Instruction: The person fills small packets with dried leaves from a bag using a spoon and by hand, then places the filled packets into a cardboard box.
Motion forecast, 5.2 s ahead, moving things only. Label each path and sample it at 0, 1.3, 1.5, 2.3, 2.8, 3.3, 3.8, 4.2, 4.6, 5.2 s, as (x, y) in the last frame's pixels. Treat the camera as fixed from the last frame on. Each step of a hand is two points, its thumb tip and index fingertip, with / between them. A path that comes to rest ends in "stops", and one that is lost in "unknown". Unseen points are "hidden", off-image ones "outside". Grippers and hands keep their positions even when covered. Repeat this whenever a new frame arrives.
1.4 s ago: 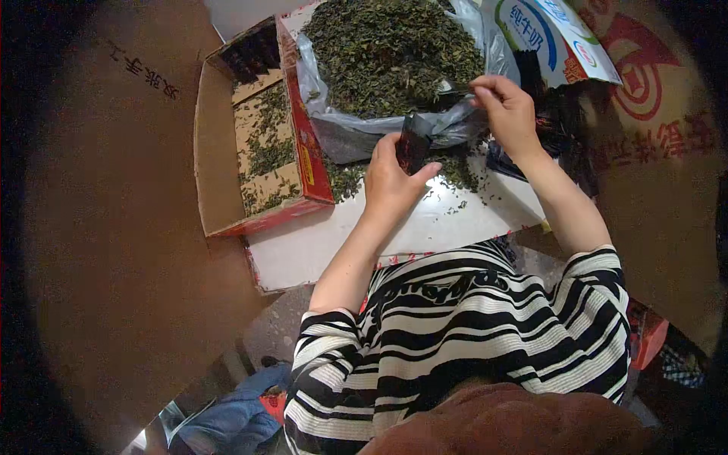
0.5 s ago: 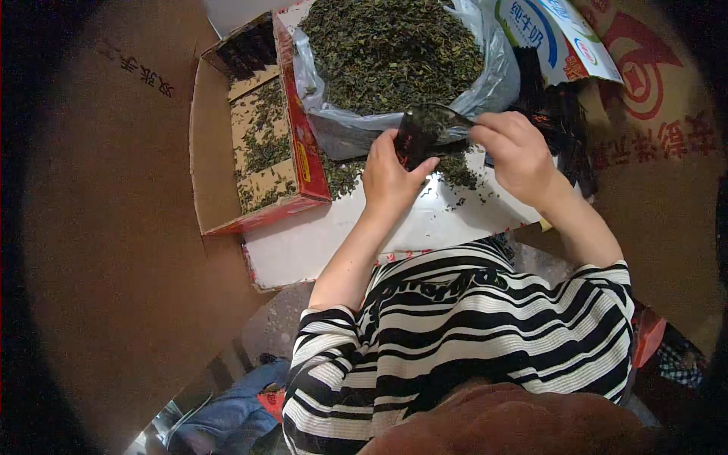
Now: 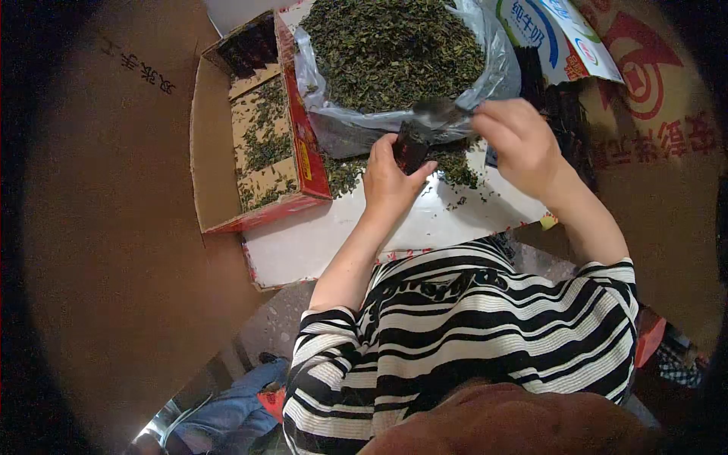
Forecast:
metal spoon: (447, 111) (444, 122) (438, 136) (454, 92) (450, 103) stops
small black packet: (412, 147) (413, 148) (412, 152) (403, 174) (262, 85) (222, 67) (223, 63) (222, 64) (221, 65) (219, 58)
left hand: (430, 165)/(395, 138) (433, 166)/(399, 139) (432, 169)/(398, 143) (429, 185)/(398, 156) (309, 107)/(266, 89) (240, 66)/(206, 77) (240, 57)/(211, 75) (235, 67)/(217, 76) (227, 71)/(222, 78) (236, 53)/(222, 47)
right hand: (491, 138)/(480, 120) (484, 136)/(470, 125) (475, 168)/(462, 155) (489, 108)/(473, 96) (476, 108)/(470, 76) (459, 206)/(449, 192) (460, 206)/(449, 188) (456, 210)/(449, 191) (458, 208)/(450, 191) (482, 214)/(478, 204)

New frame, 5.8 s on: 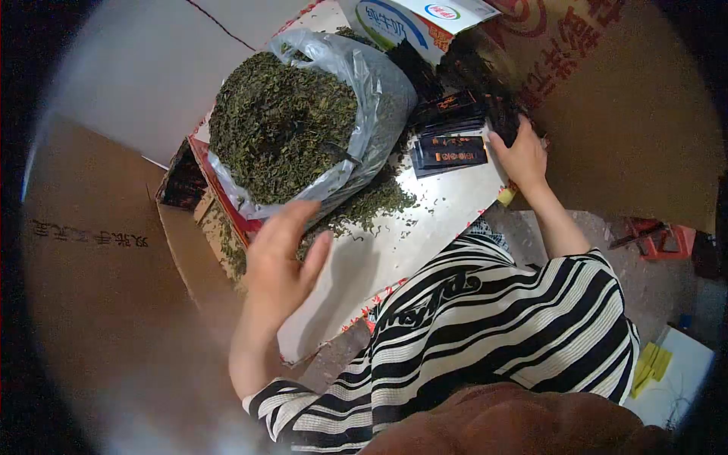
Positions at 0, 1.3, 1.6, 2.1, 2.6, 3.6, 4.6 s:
metal spoon: (342, 154) (342, 154) (342, 154) (329, 160) (336, 148) (343, 180) (335, 153)
small black packet: (503, 118) (350, 232) (331, 233) (323, 226) (317, 216) (333, 218) (320, 218)
left hand: (322, 234)/(310, 203) (388, 250)/(357, 209) (365, 240)/(330, 215) (349, 233)/(314, 216) (342, 223)/(307, 209) (351, 231)/(316, 208) (342, 225)/(303, 211)
right hand: (498, 137)/(525, 117) (393, 262)/(375, 190) (371, 172)/(355, 137) (336, 161)/(327, 160) (340, 143)/(337, 139) (368, 169)/(345, 175) (331, 152)/(328, 150)

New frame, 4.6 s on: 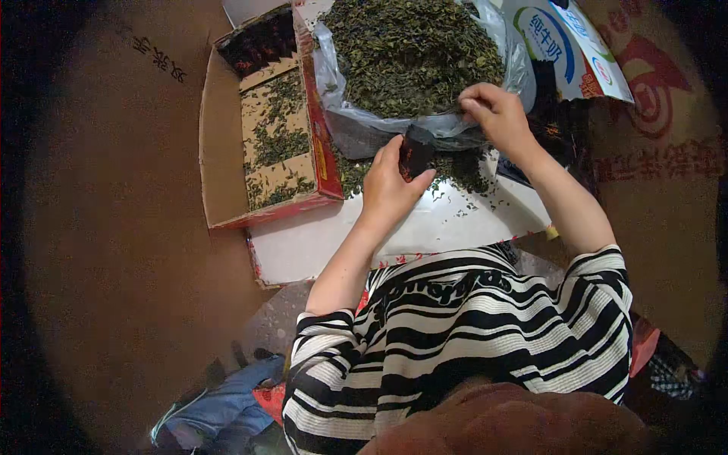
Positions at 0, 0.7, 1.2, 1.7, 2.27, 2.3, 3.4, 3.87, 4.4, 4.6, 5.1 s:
metal spoon: (454, 107) (467, 111) (462, 124) (457, 96) (473, 101) (473, 103) (447, 150) (444, 156) (477, 148) (482, 168) (473, 194)
small black packet: (415, 154) (424, 152) (427, 155) (431, 157) (430, 153) (431, 153) (433, 164) (428, 170) (420, 175) (417, 176) (231, 38)
left hand: (428, 173)/(398, 137) (438, 173)/(407, 138) (437, 176)/(408, 137) (443, 179)/(413, 140) (448, 177)/(414, 138) (449, 177)/(414, 138) (443, 179)/(419, 144) (440, 183)/(415, 150) (438, 187)/(411, 157) (432, 190)/(403, 157) (269, 54)/(232, 40)
right hand: (463, 104)/(461, 100) (503, 111)/(496, 105) (505, 144)/(486, 134) (477, 102)/(464, 91) (498, 104)/(493, 98) (500, 105)/(494, 99) (478, 180)/(462, 165) (475, 186)/(461, 169) (519, 166)/(511, 158) (516, 183)/(511, 177) (498, 205)/(495, 201)

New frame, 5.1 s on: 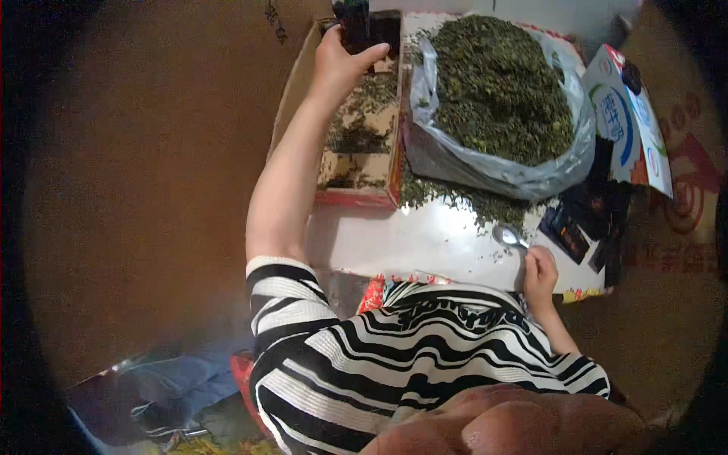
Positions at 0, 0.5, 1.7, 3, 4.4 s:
metal spoon: (515, 240) (509, 226) (506, 226) (548, 237) (528, 236)
small black packet: (355, 23) (380, 39) (384, 46) hidden hidden
small black packet: hidden hidden hidden (618, 245) (514, 213)
left hand: (386, 52)/(353, 25) (392, 53)/(366, 40) (387, 54)/(374, 48) (553, 273)/(560, 256) (522, 247)/(518, 201)
right hand: (532, 257)/(531, 253) (526, 254)/(526, 249) (522, 258)/(523, 249) (608, 249)/(629, 252) (521, 262)/(548, 229)

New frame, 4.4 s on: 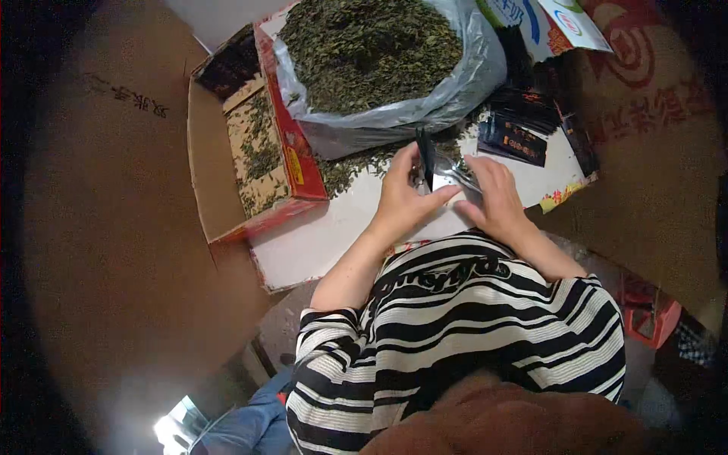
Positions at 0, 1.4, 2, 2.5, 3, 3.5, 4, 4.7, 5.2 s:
metal spoon: (456, 173) (438, 167) (412, 169) (418, 92) (409, 88) (422, 82) (408, 116) (416, 85) (426, 79)
small black packet: (425, 158) (416, 177) (406, 175) (380, 168) (373, 157) (374, 137) (380, 139) stops
left hand: (452, 189)/(424, 144) (412, 190)/(402, 157) (420, 189)/(403, 159) (397, 179)/(373, 154) (389, 167)/(362, 146) (395, 150)/(366, 132) (401, 152)/(371, 132) stops
right hand: (464, 203)/(473, 156) (444, 168)/(443, 163) (436, 198)/(432, 188) (454, 104)/(447, 97) (411, 75)/(410, 74) (437, 69)/(435, 74) (430, 104)/(426, 98) (439, 85)/(433, 78) (442, 70)/(438, 74)

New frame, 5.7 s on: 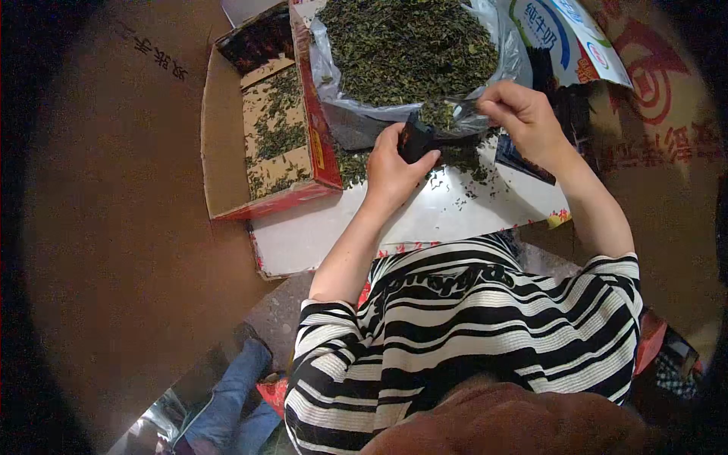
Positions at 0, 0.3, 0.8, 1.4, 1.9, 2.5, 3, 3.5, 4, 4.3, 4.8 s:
metal spoon: (455, 110) (444, 124) (443, 137) (455, 86) (454, 107) (440, 145) (458, 137) (455, 176) (491, 157) (458, 196) (456, 190)
small black packet: (415, 139) (417, 143) (419, 153) (414, 155) (418, 147) (418, 153) (401, 177) (411, 176) (391, 144) (223, 34) (264, 43)
left hand: (434, 154)/(406, 130) (435, 158)/(406, 131) (437, 166)/(410, 139) (437, 165)/(409, 137) (439, 162)/(412, 134) (441, 166)/(413, 136) (428, 185)/(400, 156) (426, 184)/(400, 155) (421, 173)/(382, 132) (261, 34)/(228, 35) (281, 48)/(248, 49)
right hand: (486, 107)/(484, 107) (479, 140)/(468, 128) (477, 159)/(462, 151) (468, 84)/(470, 88) (487, 109)/(486, 106) (476, 163)/(462, 154) (492, 158)/(491, 151) (487, 187)/(486, 184) (514, 191)/(512, 184) (483, 208)/(481, 205) (479, 205)/(477, 200)

